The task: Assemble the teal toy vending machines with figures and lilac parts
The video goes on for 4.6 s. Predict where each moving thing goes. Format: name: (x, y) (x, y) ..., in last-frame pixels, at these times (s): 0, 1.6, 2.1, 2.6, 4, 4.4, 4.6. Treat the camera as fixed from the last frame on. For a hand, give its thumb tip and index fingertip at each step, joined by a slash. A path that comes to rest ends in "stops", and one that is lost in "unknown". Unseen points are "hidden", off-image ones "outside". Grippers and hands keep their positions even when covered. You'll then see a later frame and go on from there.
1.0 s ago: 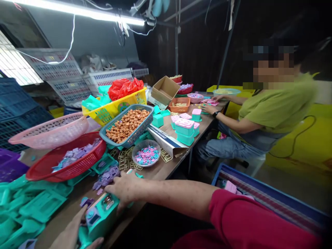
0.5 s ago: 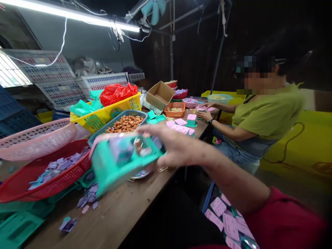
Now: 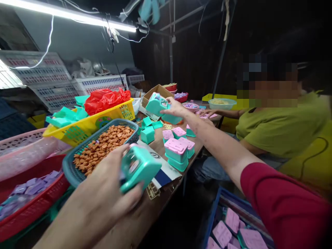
teal toy vending machine with pink back: hidden (151, 184) outside outside stops
teal toy vending machine with pink back: hidden (174, 155) (166, 174) (149, 216) outside outside outside
teal toy vending machine with pink back: hidden (183, 144) (174, 158) (155, 188) (82, 246) outside outside
assembled teal toy vending machine: (158, 105) (173, 131) hidden hidden hidden hidden hidden
left hand: (146, 166)/(137, 140) (154, 191)/(148, 162) unknown
right hand: (161, 113)/(165, 102) (174, 163)/(178, 150) unknown

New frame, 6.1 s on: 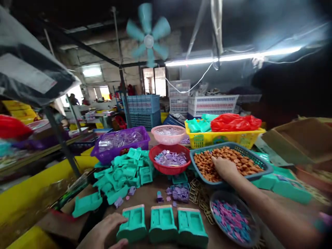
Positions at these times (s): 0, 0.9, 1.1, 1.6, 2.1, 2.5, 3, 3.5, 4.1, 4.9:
teal toy vending machine with pink back: (192, 227) (192, 227) (192, 227) (192, 227) (192, 227) (192, 227) (192, 227) (192, 227) (192, 227) (185, 228)
small brown figure: hidden (189, 207) (182, 209) hidden hidden hidden hidden hidden (194, 218) (194, 218)
left hand: (124, 242)/(129, 223) (129, 239)/(131, 228) (129, 240)/(130, 231) (120, 243)/(122, 233) (113, 248)/(116, 238) outside/(116, 240) outside/(118, 241) outside (134, 239)/(136, 226) (162, 239)/(162, 204)
right hand: (212, 164)/(214, 161) (190, 206)/(189, 203) (181, 208)/(179, 205) (166, 219)/(167, 214) (163, 220)/(162, 215) (161, 214)/(160, 212) (150, 208)/(142, 206) (148, 205)/(138, 202) (213, 164)/(210, 152) (196, 245)/(186, 223)

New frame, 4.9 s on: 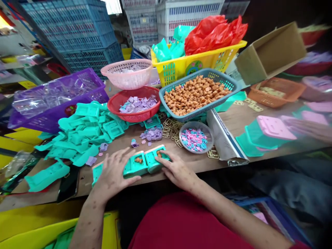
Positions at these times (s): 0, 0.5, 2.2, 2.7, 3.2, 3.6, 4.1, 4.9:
clear plastic window cover: hidden hidden hidden hidden hidden (171, 164) (161, 154) (160, 153)
left hand: (137, 174)/(132, 151) (126, 175)/(120, 155) (138, 107)/(138, 104) (137, 106)/(137, 102) (147, 102)/(144, 106) (154, 168)/(154, 161) (152, 156)/(156, 149) (162, 158)/(160, 147)

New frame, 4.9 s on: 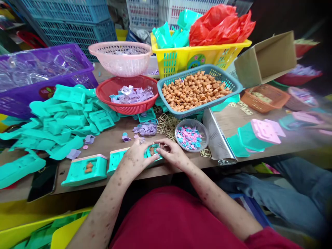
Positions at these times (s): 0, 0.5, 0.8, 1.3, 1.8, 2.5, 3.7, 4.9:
teal toy vending machine with pink back: (151, 154) (153, 153) (153, 154) (152, 156) (143, 157) stops
clear plastic window cover: hidden hidden hidden hidden (132, 156) (124, 157) (127, 159) (128, 156)
left hand: (156, 155)/(154, 143) (156, 155)/(154, 143) (157, 153)/(157, 145) (152, 150)/(156, 144) (139, 161)/(140, 146) (125, 165)/(124, 153) (132, 165)/(130, 150) (131, 162)/(125, 152)
right hand: (156, 149)/(154, 142) (157, 151)/(155, 143) (158, 153)/(155, 144) (158, 153)/(154, 143) (140, 155)/(138, 144) (123, 157)/(125, 152) (132, 153)/(130, 154) (133, 154)/(132, 152)

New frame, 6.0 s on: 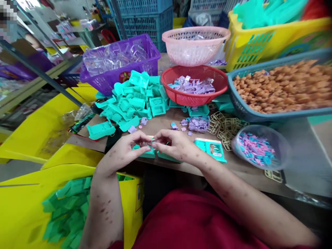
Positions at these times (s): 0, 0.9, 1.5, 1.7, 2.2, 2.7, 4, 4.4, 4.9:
teal toy vending machine with pink back: (144, 150) (144, 145) (145, 144) (144, 145) (145, 144) (149, 147) (164, 146) (158, 145) (168, 148)
clear plastic window cover: (153, 140) (145, 144) (146, 141) (146, 142) (147, 142) stops
left hand: (152, 146)/(152, 139) (152, 142)/(152, 137) (150, 141)/(152, 135) (150, 141)/(151, 135) (149, 145)/(147, 133) (158, 160)/(163, 137) (176, 161)/(187, 140) (164, 154)/(167, 135) (191, 131)/(189, 125)
right hand: (153, 144)/(153, 143) (160, 138)/(158, 134) (158, 144)/(150, 141) (157, 146)/(150, 142) (152, 146)/(150, 139) (218, 154)/(211, 147) (221, 172)/(224, 150) (219, 170)/(218, 150) (223, 176)/(230, 158)

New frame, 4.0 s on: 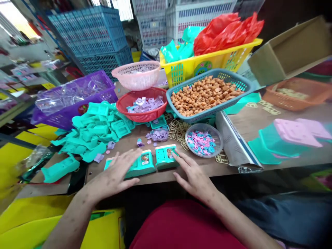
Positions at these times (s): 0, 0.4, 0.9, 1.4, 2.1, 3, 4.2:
small lilac plastic parts: hidden hidden hidden (159, 131) (156, 128) (153, 129) (147, 179)
left hand: (137, 176)/(142, 153) (130, 173)/(131, 153) (142, 145)/(144, 139) (161, 135)/(159, 131) (158, 132)/(156, 128) (156, 132)/(152, 130) (163, 175)/(154, 171)
right hand: (177, 172)/(171, 153) (177, 171)/(170, 154) (178, 176)/(176, 159) (194, 177)/(189, 162) (196, 171)/(191, 162) (170, 155)/(166, 144) (170, 191)/(167, 184)

